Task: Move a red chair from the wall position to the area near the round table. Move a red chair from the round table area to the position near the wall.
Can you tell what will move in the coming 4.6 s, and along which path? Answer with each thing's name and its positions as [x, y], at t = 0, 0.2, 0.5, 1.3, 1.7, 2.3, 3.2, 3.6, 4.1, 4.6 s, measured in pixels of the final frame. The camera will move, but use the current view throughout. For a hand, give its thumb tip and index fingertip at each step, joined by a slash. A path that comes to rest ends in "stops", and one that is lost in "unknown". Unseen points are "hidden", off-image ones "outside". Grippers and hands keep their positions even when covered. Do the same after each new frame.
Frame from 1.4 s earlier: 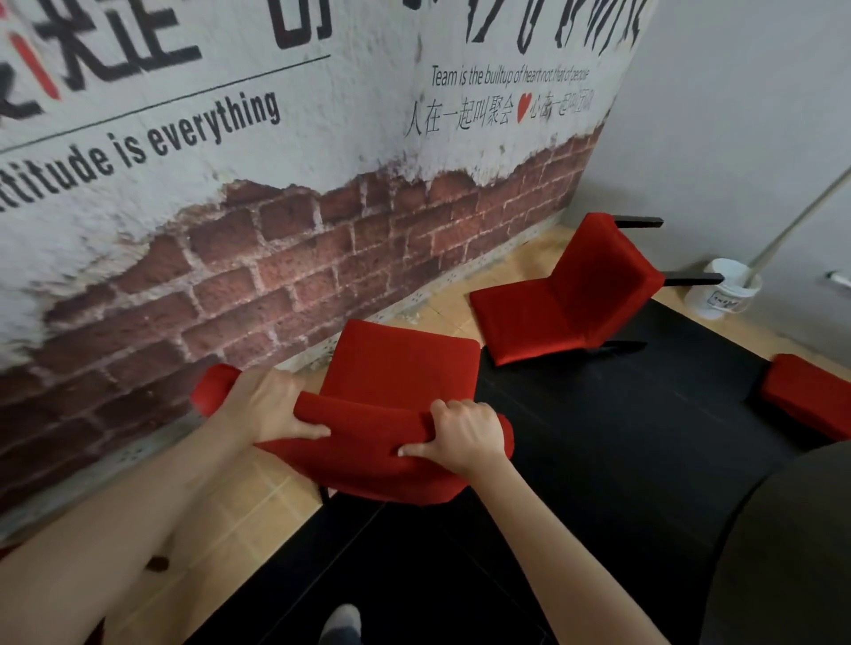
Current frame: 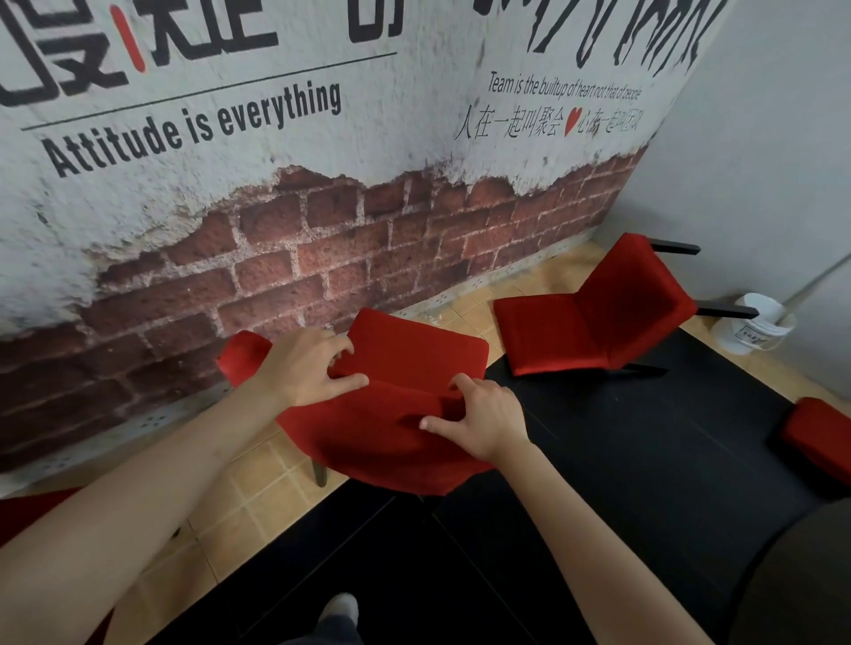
red covered chair with dark legs: [396, 399] [406, 419] stops
left hand: [368, 376]/[353, 351] [397, 359]/[383, 335] [435, 342]/[425, 322] [624, 328]/[600, 323] [631, 300]/[608, 298] [636, 266]/[619, 265] [597, 306]/[580, 305] [562, 343]/[548, 341] [555, 361]/[540, 355] [556, 360]/[534, 361]
right hand: [417, 417]/[452, 389] [455, 395]/[485, 371] [503, 377]/[533, 365] [682, 362]/[696, 355] [676, 330]/[686, 326] [677, 288]/[689, 284] [615, 318]/[621, 318] [583, 348]/[591, 345] [576, 358]/[585, 354] [576, 357]/[601, 358]

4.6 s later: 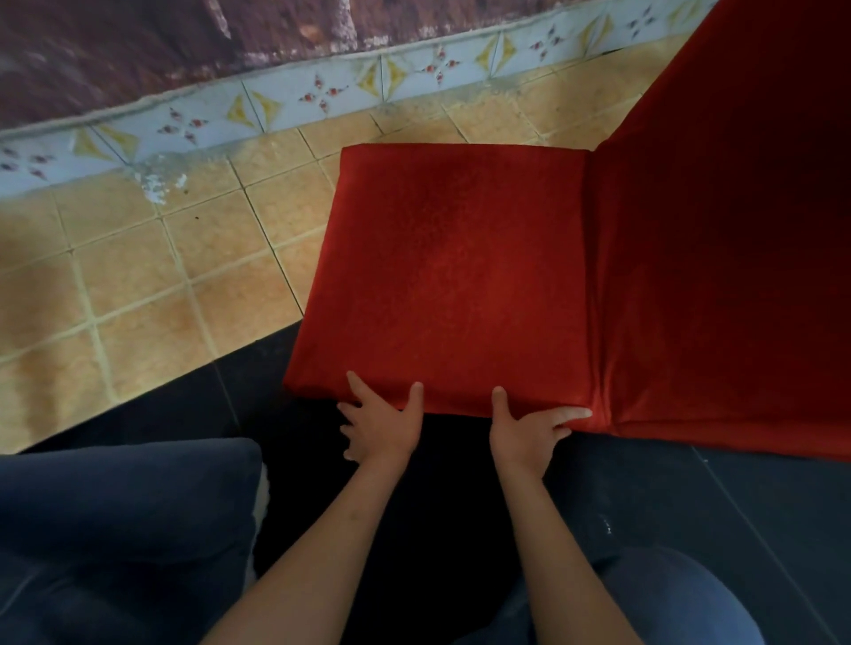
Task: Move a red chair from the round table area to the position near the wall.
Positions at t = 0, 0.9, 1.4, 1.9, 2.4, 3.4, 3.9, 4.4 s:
red covered chair with dark legs: [598, 279] [597, 280] [596, 283] [600, 286] [603, 283] [553, 303] [515, 317] [456, 326]
left hand: [418, 382]/[345, 371] [421, 361]/[334, 396] [421, 352]/[338, 393] [416, 349]/[338, 391] [409, 345]/[333, 390] [321, 346]/[210, 401] [235, 357]/[85, 422] [128, 383]/outside
right hand: [496, 384]/[590, 408] [501, 360]/[583, 429] unknown

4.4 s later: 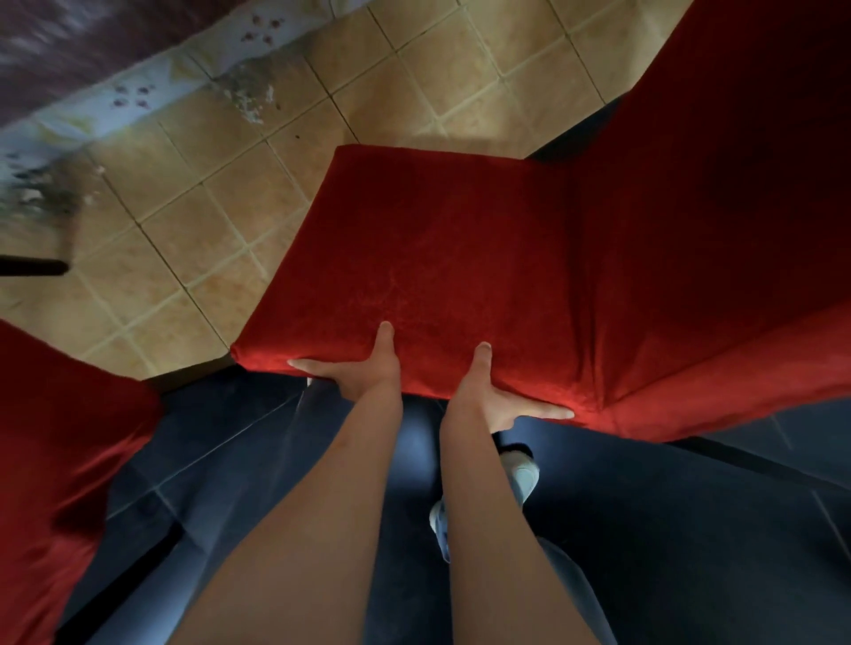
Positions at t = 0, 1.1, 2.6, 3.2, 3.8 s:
red covered chair with dark legs: [596, 279] [628, 199] [716, 28] [721, 13] outside
left hand: [386, 324]/[293, 368] [377, 242]/[240, 277] [419, 55]/[244, 18] [411, 35]/[235, 8] [300, 90]/outside
right hand: [487, 344]/[567, 415] [495, 265]/[610, 341] [545, 90]/[677, 156] [547, 80]/[672, 156] [381, 138]/[470, 41]

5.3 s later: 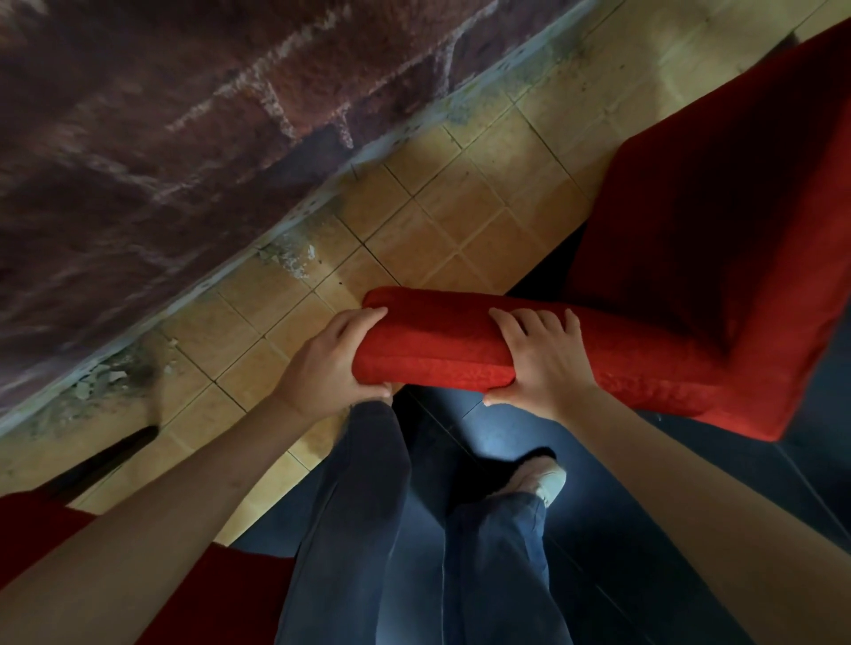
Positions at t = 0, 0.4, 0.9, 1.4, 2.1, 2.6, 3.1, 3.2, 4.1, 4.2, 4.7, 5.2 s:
red covered chair with dark legs: [652, 313] [652, 318] [659, 300] [711, 276] [811, 206] outside outside outside outside outside outside outside
left hand: [387, 396]/[380, 309] [392, 393]/[379, 320] [396, 370]/[379, 294] [482, 356]/[430, 226] [773, 327]/[787, 106] outside unknown
right hand: [482, 401]/[494, 309] [486, 391]/[504, 324] [497, 376]/[528, 329] [591, 350]/[621, 312] outside outside outside outside unknown

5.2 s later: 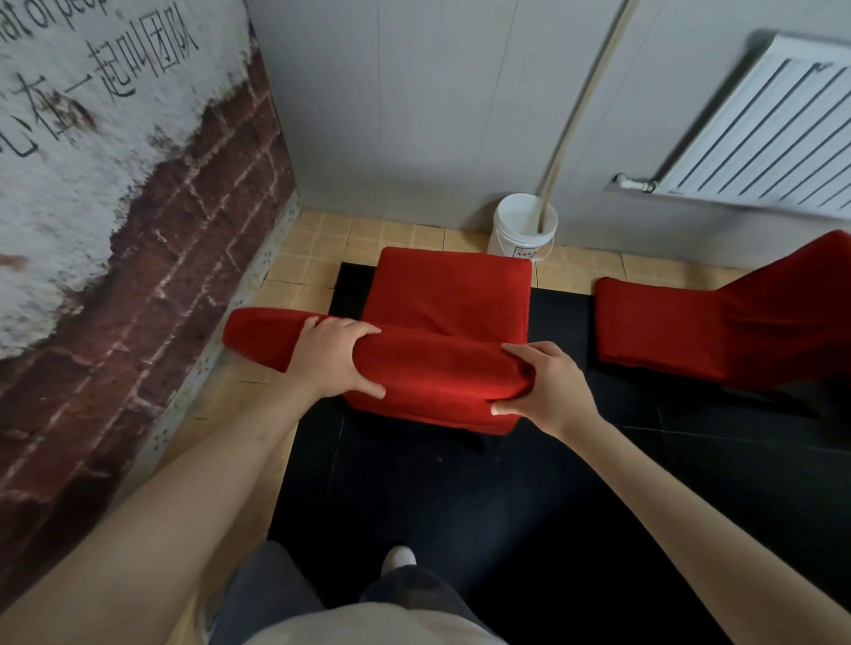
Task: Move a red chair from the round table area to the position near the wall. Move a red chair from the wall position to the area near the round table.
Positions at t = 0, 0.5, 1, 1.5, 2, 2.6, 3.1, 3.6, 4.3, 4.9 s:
left hand: [390, 396]/[379, 330] [399, 380]/[396, 321] [399, 379]/[398, 317] [464, 362]/[470, 307] [655, 359]/[650, 316] [763, 328]/[745, 294] [800, 279]/[782, 257] [789, 286]/[763, 267] [684, 345]/[665, 332] [657, 356]/[638, 343]
right hand: [487, 411]/[503, 342] [483, 421]/[507, 364] [483, 422]/[510, 364] [540, 459]/[577, 384] [711, 447]/[757, 403] [818, 384]/outside [848, 322]/outside [826, 311]/[833, 311] [705, 354]/[716, 357] [678, 363]/[699, 363]

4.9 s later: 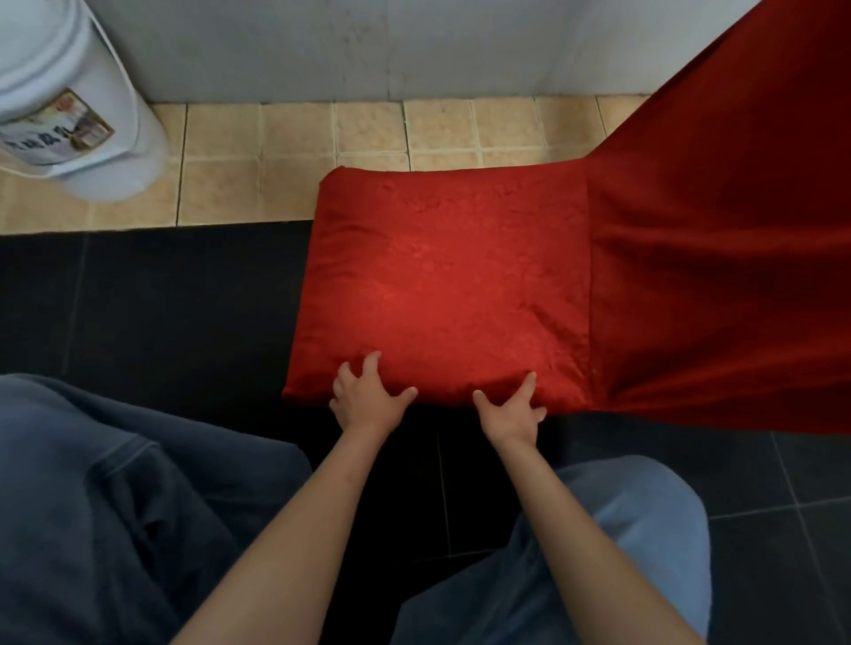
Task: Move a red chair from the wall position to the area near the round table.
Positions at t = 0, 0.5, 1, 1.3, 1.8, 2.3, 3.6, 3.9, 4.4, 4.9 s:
red chair with wrinkled cover: [596, 279] [596, 279] [590, 284] [589, 281] [588, 286] [592, 286] [552, 286] [527, 293] [485, 277] [500, 183]
left hand: [415, 385]/[374, 350] [432, 368]/[344, 375] [431, 363]/[346, 397] [431, 362]/[345, 381] [429, 366]/[343, 382] [428, 369]/[342, 383] [353, 405]/[235, 429] [312, 426]/[171, 454] [256, 418]/[90, 435] [254, 333]/[73, 356]
right hand: [475, 388]/[535, 370] [486, 370]/[569, 400] [488, 359]/[567, 410] [486, 363]/[568, 413] [489, 364]/[567, 412] [491, 369]/[566, 412] [445, 405]/[556, 462] [414, 431]/[534, 499] [370, 426]/[500, 503] [371, 341]/[526, 380]

